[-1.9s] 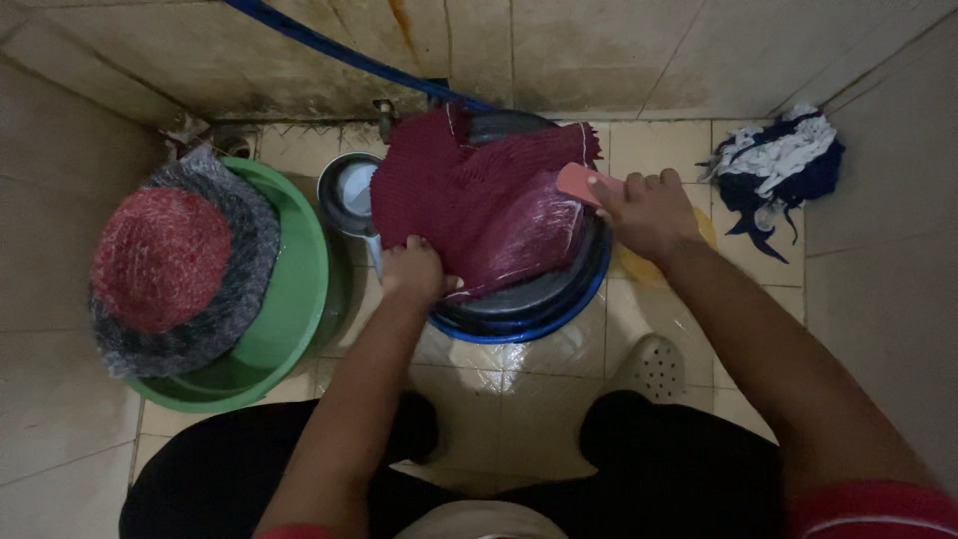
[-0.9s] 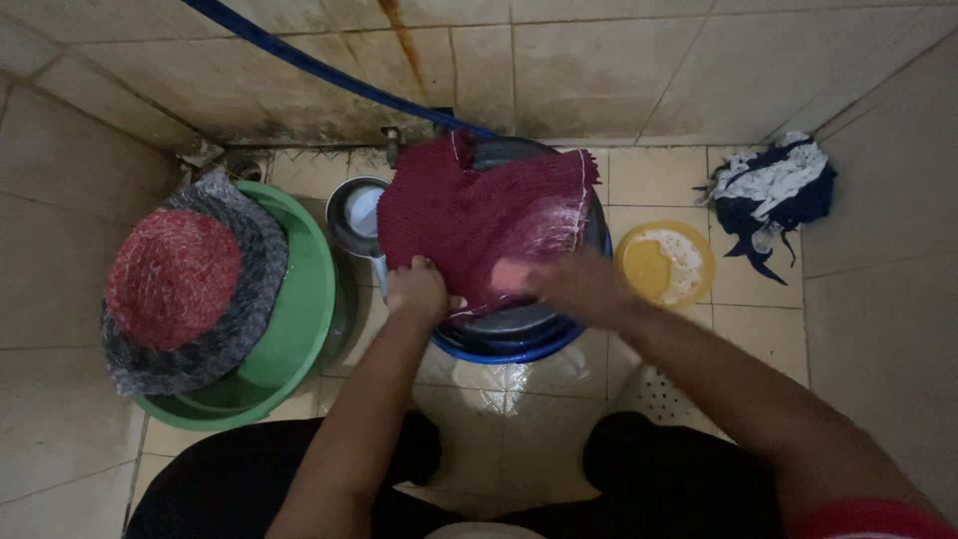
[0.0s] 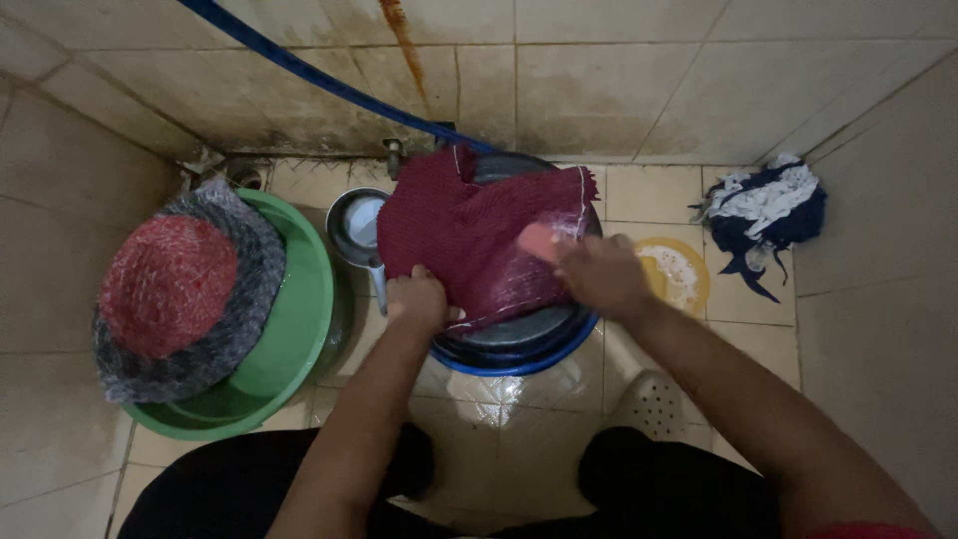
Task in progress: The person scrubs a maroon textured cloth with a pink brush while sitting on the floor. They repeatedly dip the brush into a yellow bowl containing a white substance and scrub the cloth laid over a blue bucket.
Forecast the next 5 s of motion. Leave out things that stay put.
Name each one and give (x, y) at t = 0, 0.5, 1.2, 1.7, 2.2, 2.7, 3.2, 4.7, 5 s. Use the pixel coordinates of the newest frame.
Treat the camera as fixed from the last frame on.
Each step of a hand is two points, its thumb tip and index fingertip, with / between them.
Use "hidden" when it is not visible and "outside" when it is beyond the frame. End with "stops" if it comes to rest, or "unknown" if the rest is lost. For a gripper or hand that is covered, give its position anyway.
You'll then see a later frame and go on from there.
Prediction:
pink scrub brush: (546, 244) (562, 219) (558, 248) (577, 248) (570, 260) (553, 266) (565, 228) (562, 230) (564, 238)
maroon textured cloth: (482, 240) (481, 238) (481, 240) (480, 239) (479, 239) (479, 239) (483, 244) (493, 270) (498, 264)
left hand: (461, 317)/(426, 291) (462, 316)/(425, 283) (463, 317)/(425, 284) (462, 317)/(423, 281) (460, 318)/(422, 284) (461, 321)/(422, 284) (527, 338)/(510, 311) (472, 204)/(472, 196) (514, 178)/(515, 172)
right hand: (554, 273)/(567, 254) (563, 241)/(574, 223) (561, 279)/(563, 253) (582, 272)/(579, 239) (593, 284)/(602, 275) (571, 291)/(578, 270) (575, 252)/(587, 214) (570, 241)/(577, 234) (575, 257)/(582, 241)

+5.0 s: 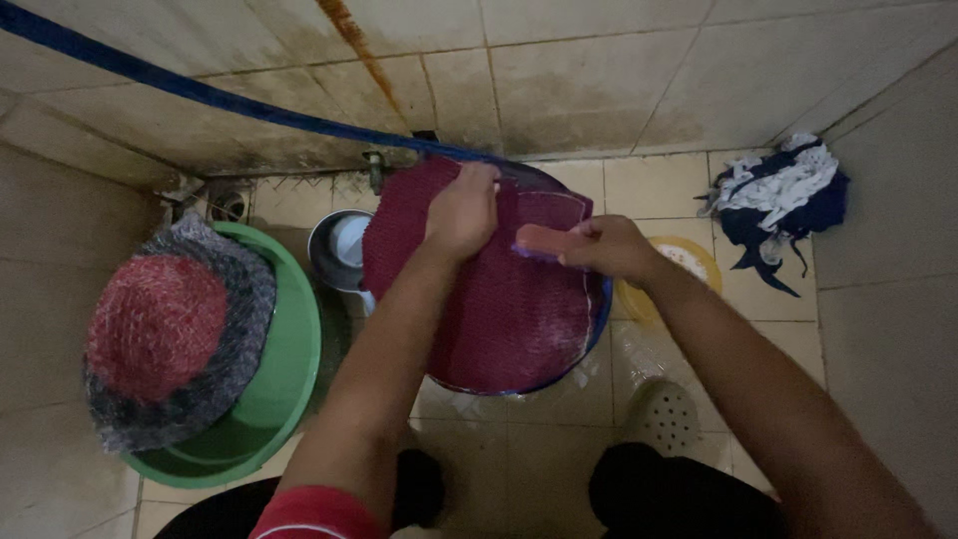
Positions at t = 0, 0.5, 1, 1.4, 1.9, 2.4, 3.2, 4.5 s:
pink scrub brush: (551, 243) (639, 302) (546, 249) (555, 194) (548, 195) (565, 171) (490, 250) (510, 304)
left hand: (492, 186)/(493, 179) (530, 293)/(513, 245) (478, 340)/(425, 271) (485, 344)/(424, 278) stops
right hand: (563, 263)/(570, 244) (657, 307)/(649, 300) (558, 272)/(567, 249) (559, 230)/(572, 212) (546, 231)/(559, 208) (564, 206)/(581, 190) (507, 275)/(516, 254) (533, 316)/(534, 302)

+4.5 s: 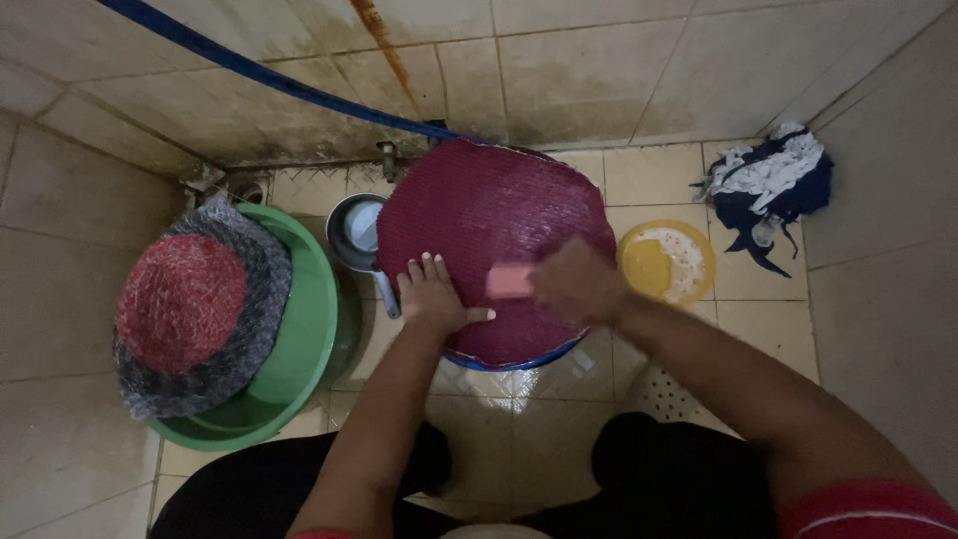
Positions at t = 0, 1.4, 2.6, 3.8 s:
pink scrub brush: (516, 280) (513, 191) (550, 231) (515, 219)
maroon textured cloth: (495, 252) (489, 246) (492, 266) (490, 271)
left hand: (494, 319)/(434, 256) (410, 268)/(390, 262) (450, 313)/(413, 280) (463, 315)/(418, 270)
right hand: (539, 291)/(540, 279) (526, 200)/(527, 180) (569, 242)/(568, 231) (527, 253)/(538, 236)

